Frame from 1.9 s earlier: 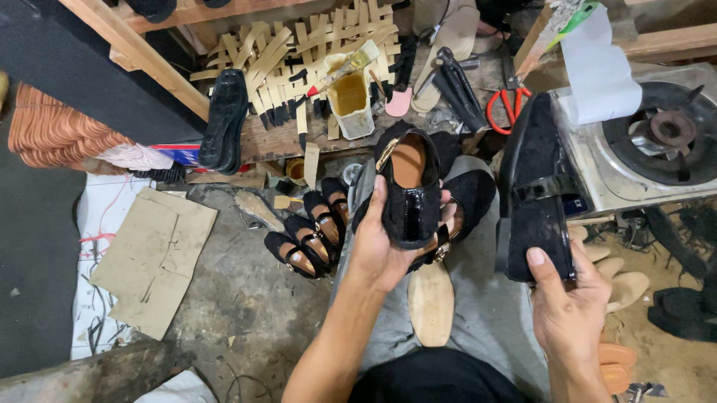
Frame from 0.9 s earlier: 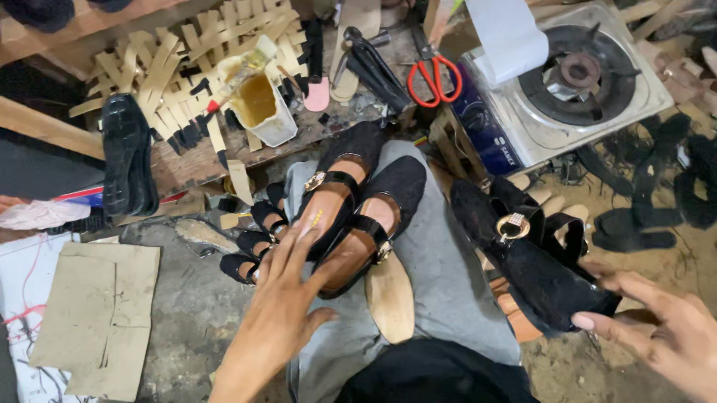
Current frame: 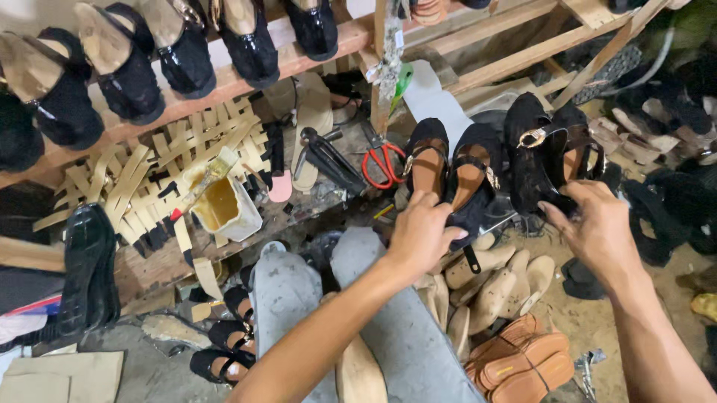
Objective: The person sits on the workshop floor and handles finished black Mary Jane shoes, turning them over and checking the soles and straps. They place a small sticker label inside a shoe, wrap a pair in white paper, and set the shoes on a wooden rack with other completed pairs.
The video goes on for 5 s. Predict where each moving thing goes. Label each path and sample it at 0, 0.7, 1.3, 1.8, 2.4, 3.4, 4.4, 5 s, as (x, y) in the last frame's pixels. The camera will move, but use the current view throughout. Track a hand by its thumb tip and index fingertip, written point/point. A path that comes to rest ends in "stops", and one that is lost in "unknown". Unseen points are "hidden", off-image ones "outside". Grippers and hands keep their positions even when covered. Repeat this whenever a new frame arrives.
black Mary Jane shoe: (530, 151) (553, 140) (514, 144) stops
black Mary Jane shoe: (578, 151) (592, 140) (556, 149) stops
black Mary Jane shoe: (426, 160) (454, 151) stops
black Mary Jane shoe: (473, 179) (493, 174) stops
white sticker backing sheet: (431, 98) (427, 95) (492, 31) (389, 188) (307, 300) (315, 354) (330, 353) (329, 350)
left hand: (462, 235)/(449, 218) (434, 139)/(422, 122) (479, 97)/(500, 59) (362, 202)/(337, 163) (273, 357)/(195, 352) (353, 303)/(361, 297) (350, 300)/(362, 305) (351, 294)/(363, 302)
right hand: (545, 208)/(563, 191) (563, 196)/(585, 187) (529, 205)/(568, 164) (444, 240)/(442, 206) (427, 265)/(424, 251) (365, 306)/(363, 285) (371, 296)/(379, 260) (375, 299)/(383, 263)

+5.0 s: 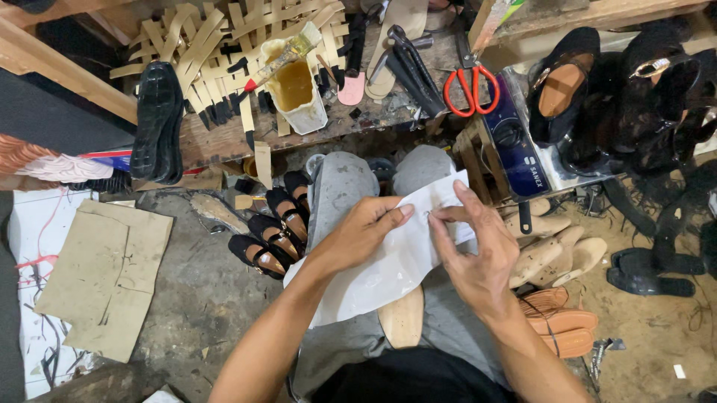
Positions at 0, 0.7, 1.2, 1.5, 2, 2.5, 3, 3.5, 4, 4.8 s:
black Mary Jane shoe: (648, 87) (648, 87) (648, 87) (648, 87) (648, 87) (648, 87) (648, 87) (641, 84) (479, 177) (396, 207)
white sticker backing sheet: (383, 252) (388, 254) (385, 254) (385, 257) (384, 265) (398, 261) (343, 294) stops
small white sticker label: hidden hidden hidden hidden hidden hidden hidden (636, 238) (552, 207) hidden
small white sticker label: hidden hidden hidden hidden (474, 169) (594, 166) outside (687, 229) (596, 171) (409, 171)
small white sticker label: hidden hidden hidden (519, 160) (521, 148) (646, 149) outside outside (668, 140) (498, 164)
small white sticker label: hidden (508, 168) (508, 174) (564, 171) (545, 167) (544, 177) outside outside outside (515, 94)
left hand: (409, 210)/(416, 223) (410, 202)/(417, 217) (415, 207)/(427, 217) (411, 211)/(428, 212) (415, 221)/(437, 214) (412, 214)/(432, 213) (518, 180)/(524, 155) (626, 86)/(606, 74) (440, 253)/(457, 200) (403, 287)/(399, 255)
right hand: (436, 220)/(461, 182) (448, 222)/(504, 175) (448, 226)/(508, 183) (473, 223)/(560, 181) (461, 220)/(541, 172) (464, 231)/(539, 184) outside (662, 257)/outside (575, 222)/outside (413, 216)/(467, 173)

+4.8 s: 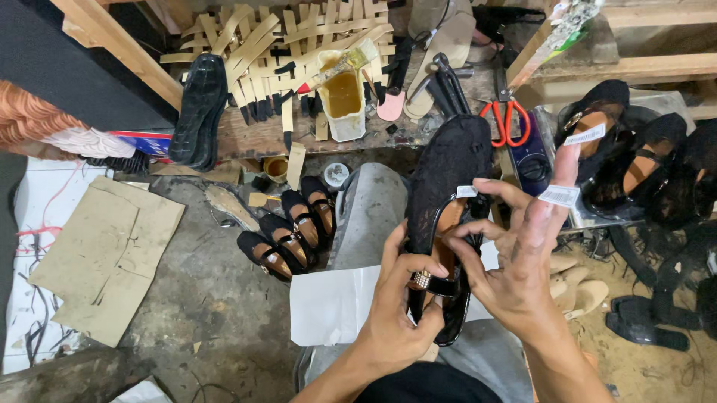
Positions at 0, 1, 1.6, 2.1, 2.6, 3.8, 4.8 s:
black Mary Jane shoe: (446, 224) (411, 220) (325, 227) (243, 298) stops
black Mary Jane shoe: (695, 174) (695, 174) (695, 174) (699, 179) hidden (401, 255) (259, 279)
small white sticker label: hidden (409, 232) (331, 225) (288, 263) (249, 297) (249, 297) hidden
small white sticker label: (466, 191) (429, 200) (452, 227) hidden hidden (398, 270) hidden
small white sticker label: (558, 196) (494, 127) (516, 187) hidden hidden (428, 194) (543, 232)
small white sticker label: (585, 134) (554, 132) (609, 223) hidden hidden (487, 184) (589, 207)
left hand: (434, 304)/(437, 271) (404, 297)/(410, 268) (326, 287)/(295, 241) (221, 305)/(205, 302) (398, 263)/(385, 220) (405, 314)/(386, 233) (230, 273)/(224, 267)
right hand: (453, 236)/(542, 200) (442, 215)/(547, 159) (473, 243)/(597, 227) (716, 223)/outside (574, 245)/(626, 194) (415, 269)/(484, 194) (554, 250)/(596, 223)

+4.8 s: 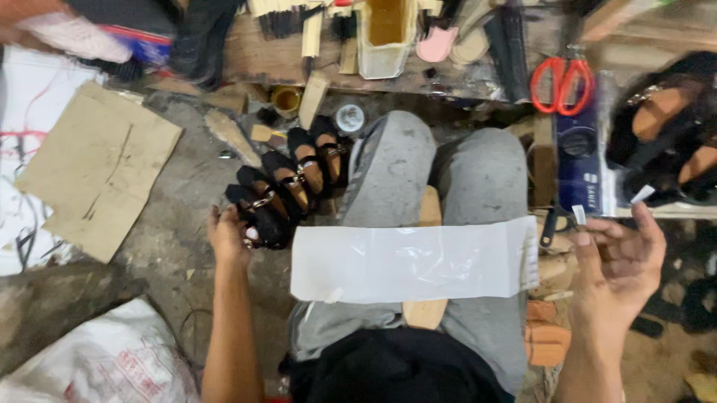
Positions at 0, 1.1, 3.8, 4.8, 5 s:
black Mary Jane shoe: (655, 112) (655, 112) hidden (424, 231) (423, 233)
black Mary Jane shoe: (689, 162) outside (269, 184) stops
small white sticker label: (642, 194) outside hidden (419, 244) (418, 243)
left hand: (228, 204)/(222, 197) (407, 230)/(422, 195) (372, 220)/(368, 183) (410, 280)/(414, 212) (410, 280)/(413, 212)
right hand: (587, 235)/(644, 213) outside (551, 222)/(604, 179) (437, 247)/(439, 236) (438, 244)/(440, 236)

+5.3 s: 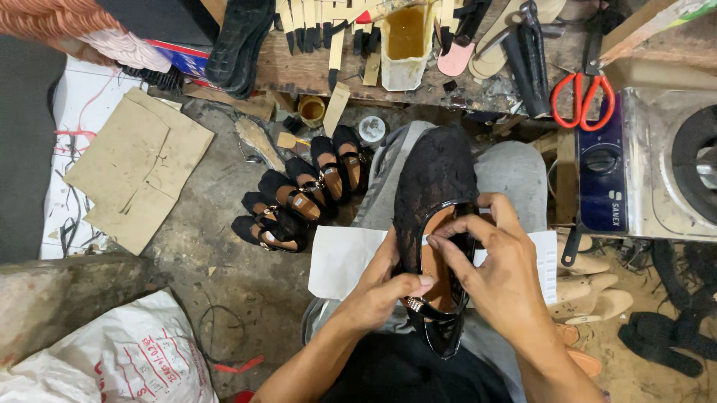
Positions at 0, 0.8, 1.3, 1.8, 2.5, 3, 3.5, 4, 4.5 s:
black Mary Jane shoe: (436, 235) (270, 204) (281, 198) (287, 193) stops
white sticker backing sheet: (381, 263) (381, 263) (424, 263) (445, 262) (662, 206) (658, 208) (654, 211) (690, 154) (690, 154)
wooden shoe last: (451, 311) (451, 311) (451, 311) (451, 311) (451, 311) (452, 302) (453, 265) (435, 279) (431, 274)
left hand: (421, 280)/(422, 221) (255, 204)/(260, 206) (294, 191)/(289, 192) (325, 248)/(327, 240) (457, 222)/(469, 189) (458, 236)/(451, 213) (458, 264)/(459, 224) (417, 230)/(433, 232) (409, 222)/(425, 221)
right hand: (440, 243)/(446, 226) (609, 233)/(611, 229) (612, 228)/(615, 218) (582, 258)/(595, 240) (716, 242)/outside (664, 224)/(680, 217) (619, 225)/(661, 208) (424, 272)/(438, 215) (418, 283)/(450, 213)

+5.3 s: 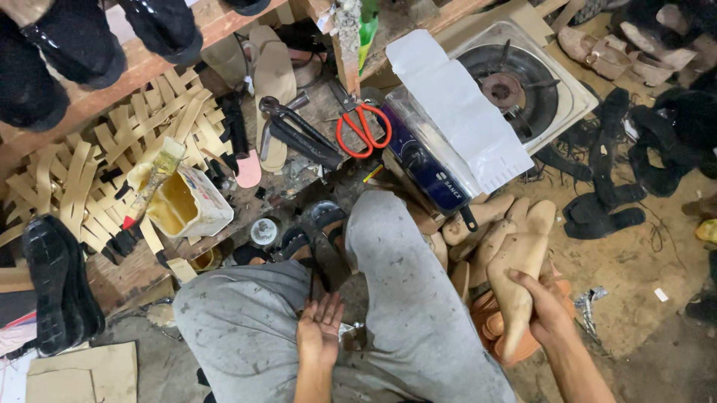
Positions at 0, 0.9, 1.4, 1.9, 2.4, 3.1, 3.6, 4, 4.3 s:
black shoe on wooden last: hidden outside outside outside (488, 220) (364, 306) (348, 321) (352, 312) (351, 304)
left hand: (314, 305)/(319, 297) (326, 288)/(318, 272) (326, 260)/(331, 258) (333, 262)/(339, 260) (330, 246)/(338, 244) (302, 263)/(318, 258) (306, 268)/(317, 255) (300, 250)/(302, 241) (307, 246)/(305, 245)
right hand: (514, 276)/(513, 259) (407, 257)/(418, 212) (442, 49)/outside outside (518, 174)/(534, 126) (315, 261)/(322, 235) (300, 287)/(306, 255) (312, 236)/(315, 246) (308, 247)/(314, 254)

